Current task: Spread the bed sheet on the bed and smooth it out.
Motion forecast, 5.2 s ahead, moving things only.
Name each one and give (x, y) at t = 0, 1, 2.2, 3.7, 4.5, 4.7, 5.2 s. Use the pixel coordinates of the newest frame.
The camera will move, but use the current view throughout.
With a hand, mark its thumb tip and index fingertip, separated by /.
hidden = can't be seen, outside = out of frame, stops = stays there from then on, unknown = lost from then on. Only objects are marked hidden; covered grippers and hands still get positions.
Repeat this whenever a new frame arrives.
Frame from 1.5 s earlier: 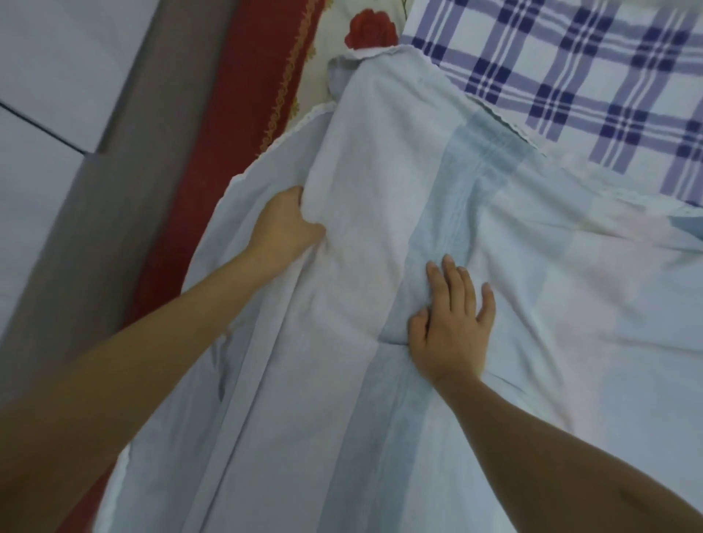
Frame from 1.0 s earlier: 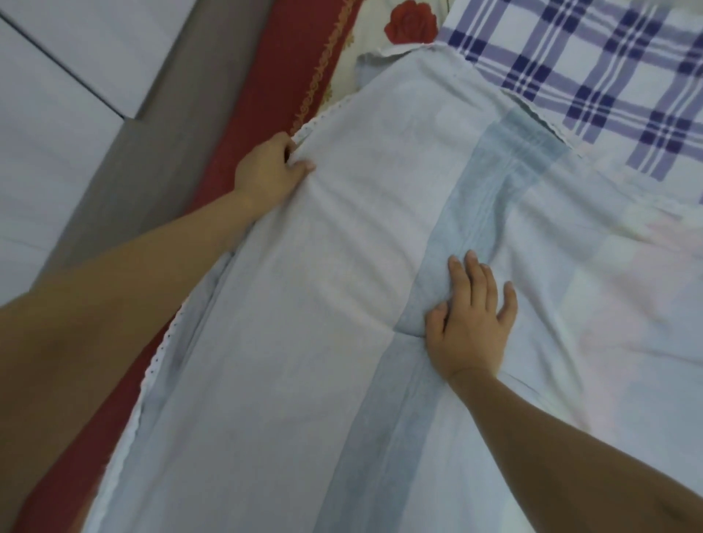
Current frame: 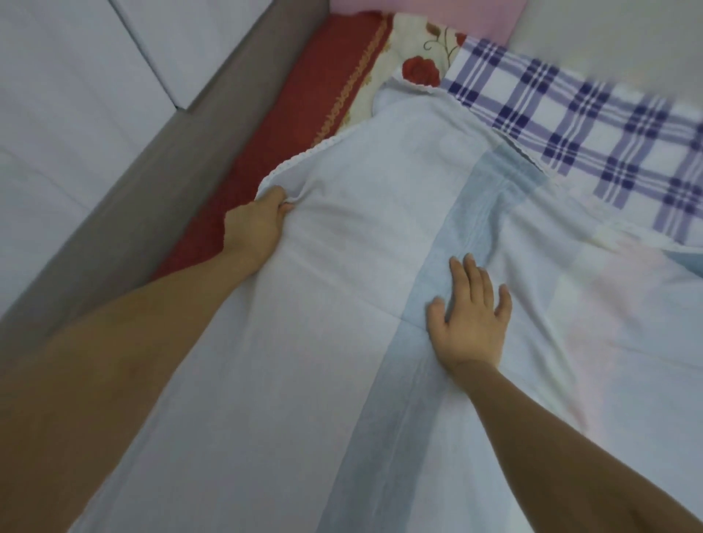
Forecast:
pale blue striped bed sheet: (395, 352) (333, 358) (354, 356) (330, 353) (342, 358) (360, 398) outside
left hand: (288, 198)/(280, 201) (215, 300)/(198, 312) (183, 301)/(181, 310) (172, 299)/(175, 309) (180, 308)/(185, 288) (178, 307)/(187, 290) outside
right hand: (438, 299)/(455, 265) (380, 238)/(412, 206) (294, 190)/(283, 189) (220, 250)/(224, 211) (320, 397)/(300, 349) (390, 313)/(385, 273) outside/(389, 520)

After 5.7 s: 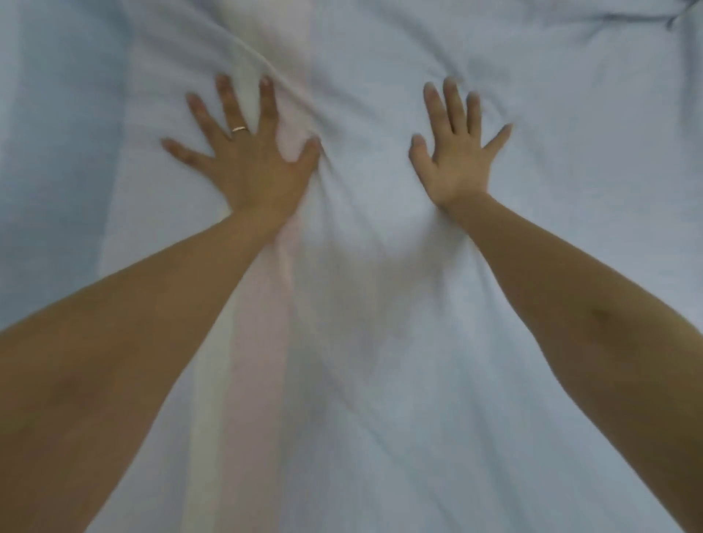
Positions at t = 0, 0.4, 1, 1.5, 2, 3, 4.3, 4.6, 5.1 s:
pale blue striped bed sheet: (351, 275) (367, 242) (353, 267) (353, 266) (396, 265) (460, 256) (462, 233) (468, 238) (493, 214)
left hand: (315, 139)/(263, 81) (306, 137)/(267, 77) (302, 137)/(263, 77) (303, 137)/(264, 80) (392, 206)/(348, 162) (413, 198)/(362, 163) (459, 219)/(452, 168) (459, 220)/(448, 171) (449, 217)/(437, 178)
right hand: (419, 135)/(435, 87) (430, 138)/(458, 130) (458, 172)/(458, 184) (480, 230)/(489, 219) (547, 274)/(542, 270) (615, 198)/(606, 200) (694, 217)/(687, 208) (560, 222)/(584, 201) (592, 189)/(634, 165)

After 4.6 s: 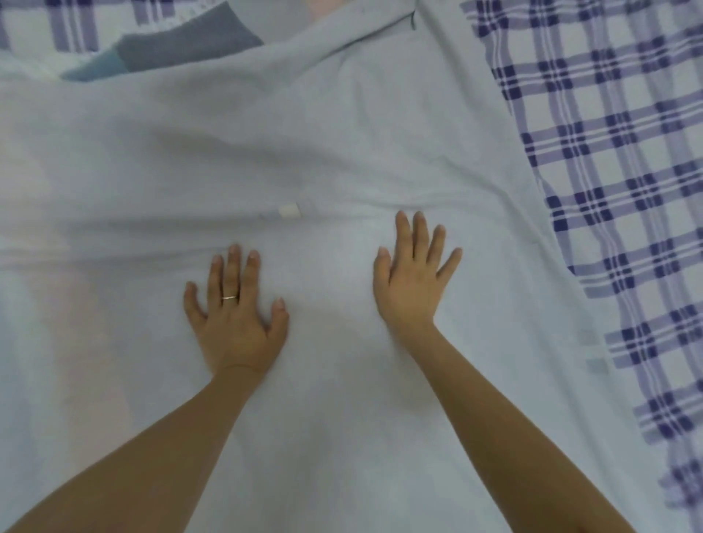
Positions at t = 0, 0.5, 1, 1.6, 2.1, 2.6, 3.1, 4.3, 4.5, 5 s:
pale blue striped bed sheet: (297, 308) (311, 274) (316, 219) (315, 196) (327, 179) (328, 190) (345, 181) (353, 179) (335, 194) (232, 274)
left hand: (276, 298)/(250, 254) (269, 297)/(249, 261) (390, 75)/(366, 6) outside/(405, 6) outside outside outside (450, 44)/(472, 23) (318, 186)/(342, 157) (147, 215)/(116, 167)
right hand: (384, 250)/(403, 217) (406, 203)/(435, 165) (409, 205)/(433, 168) (410, 206)/(437, 170) (413, 207)/(434, 175) (415, 206)/(430, 179) (417, 204)/(432, 176) (408, 203)/(433, 168) (406, 206)/(431, 171) (387, 193)/(426, 162)

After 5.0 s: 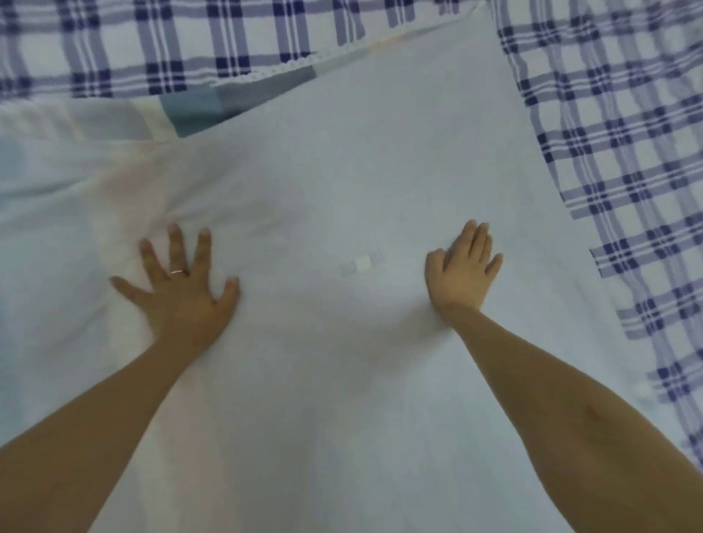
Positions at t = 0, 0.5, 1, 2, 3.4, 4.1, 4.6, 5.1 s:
pale blue striped bed sheet: (308, 330) (237, 288) (223, 268) (198, 266) (268, 236) (356, 205) (374, 195) (375, 184)
left hand: (233, 280)/(202, 237) (172, 195)/(133, 154) (143, 128)/(138, 117) (156, 158)/(147, 152) (272, 112)/(177, 77) (315, 87)/(307, 51) (420, 52)/(435, 45) (448, 36)/(442, 45)
right hand: (442, 252)/(473, 222) (266, 198)/(278, 156) (266, 196)/(280, 159) (268, 196)/(281, 160) (270, 196)/(280, 165) (429, 135)/(448, 107) stops

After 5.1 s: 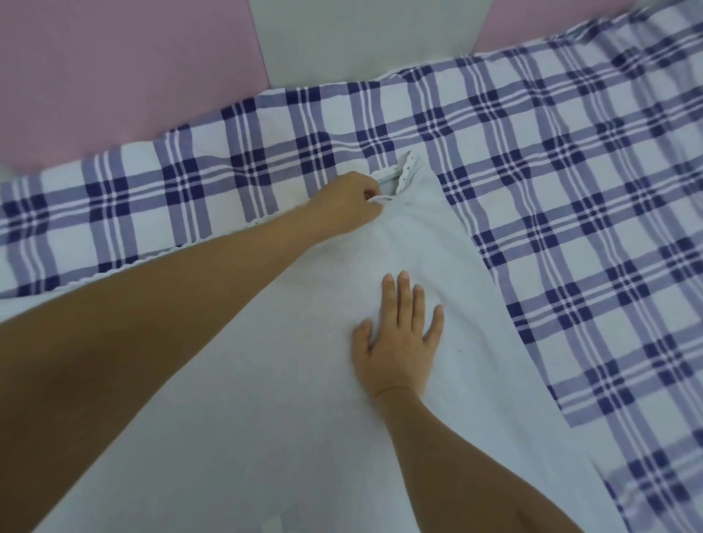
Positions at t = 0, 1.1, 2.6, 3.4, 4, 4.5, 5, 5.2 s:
pale blue striped bed sheet: (297, 396) (320, 376) (228, 444) outside outside outside outside outside
left hand: (380, 201)/(377, 207) (438, 163)/(420, 158) (104, 414)/(98, 358) outside outside outside outside outside
right hand: (371, 322)/(394, 280) (371, 323)/(394, 282) (367, 322)/(389, 279) outside outside outside outside outside

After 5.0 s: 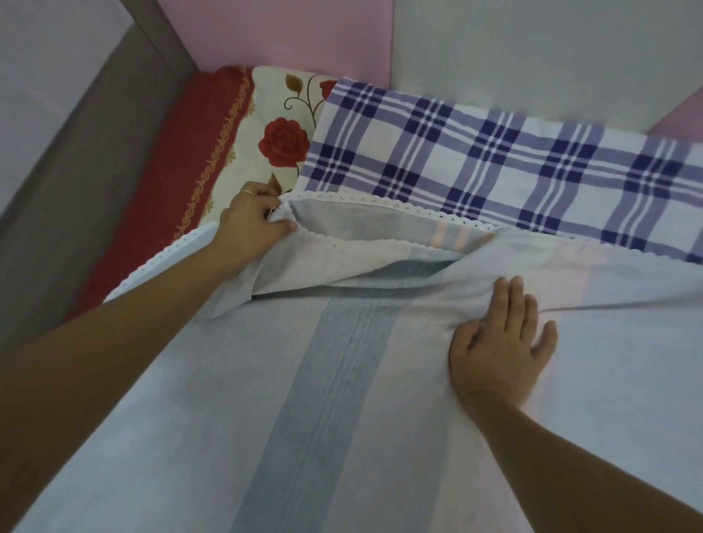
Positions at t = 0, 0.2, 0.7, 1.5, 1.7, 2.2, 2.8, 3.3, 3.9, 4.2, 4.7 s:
pale blue striped bed sheet: (373, 385) (375, 379) (371, 372) (383, 456) (404, 480) outside outside outside outside outside hidden
left hand: (299, 224)/(285, 220) (286, 210)/(273, 215) (236, 162)/(237, 173) (365, 487)/(351, 435) (373, 491)/(352, 436) (372, 496)/(347, 439) outside outside outside outside unknown
right hand: (477, 319)/(508, 283) (478, 318)/(508, 283) (482, 317)/(509, 279) (473, 313)/(505, 279) (460, 316)/(501, 279) outside outside outside outside outside unknown

